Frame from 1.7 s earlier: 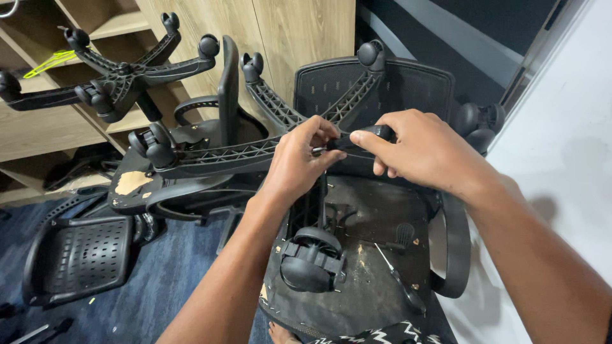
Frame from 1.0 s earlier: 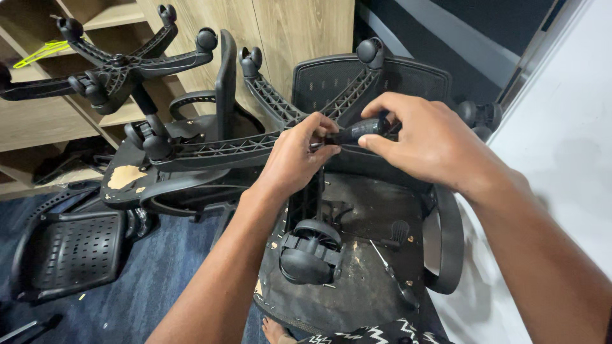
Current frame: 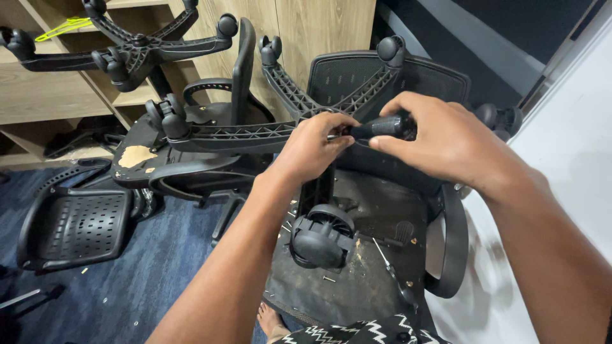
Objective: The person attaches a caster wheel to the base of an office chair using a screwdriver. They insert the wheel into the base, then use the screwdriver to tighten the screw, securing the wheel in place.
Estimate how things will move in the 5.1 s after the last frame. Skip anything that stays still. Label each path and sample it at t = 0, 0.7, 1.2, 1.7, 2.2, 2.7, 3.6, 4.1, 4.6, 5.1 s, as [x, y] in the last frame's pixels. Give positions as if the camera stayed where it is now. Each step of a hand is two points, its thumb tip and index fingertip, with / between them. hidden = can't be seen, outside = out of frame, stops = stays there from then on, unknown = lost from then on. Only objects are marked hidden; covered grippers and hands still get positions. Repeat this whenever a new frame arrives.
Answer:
right hand: [369, 139]/[383, 118] [379, 127]/[398, 150] [377, 125]/[395, 148] [377, 123]/[389, 136] [378, 130]/[397, 152] [382, 132]/[393, 133] [369, 133]/[385, 114] [373, 137]/[388, 130] [372, 122]/[400, 157] [385, 138]/[390, 123]

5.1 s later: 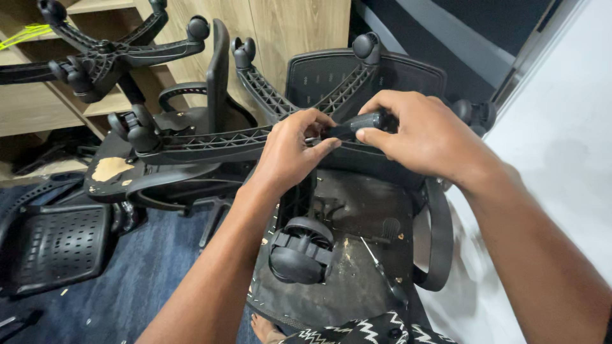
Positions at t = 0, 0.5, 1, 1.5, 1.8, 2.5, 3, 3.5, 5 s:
right hand: [363, 137]/[368, 122] [351, 138]/[358, 119] [340, 141]/[358, 114] [357, 126]/[384, 152] [355, 130]/[369, 134] [355, 127]/[384, 156] [363, 137]/[369, 130] [358, 151]/[364, 121] [354, 117]/[378, 154]

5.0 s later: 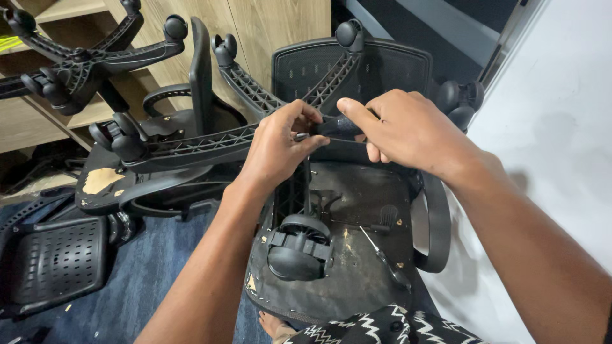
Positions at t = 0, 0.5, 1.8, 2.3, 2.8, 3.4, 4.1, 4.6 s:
black-handled screwdriver: [335, 126] [335, 122] [335, 125] [332, 127] [337, 121] [336, 108] stops
left hand: [328, 142]/[317, 119] [327, 144]/[320, 115] [328, 146]/[320, 116] [331, 143]/[323, 119] [328, 138]/[324, 118] [318, 131]/[314, 112] [318, 134]/[317, 116] [323, 134]/[317, 117]
right hand: [344, 108]/[370, 144] [344, 109]/[372, 137] [335, 116]/[359, 152] [345, 127]/[354, 137] [346, 131]/[349, 115] [344, 118]/[345, 87] [330, 109]/[344, 103] [319, 106]/[328, 75]

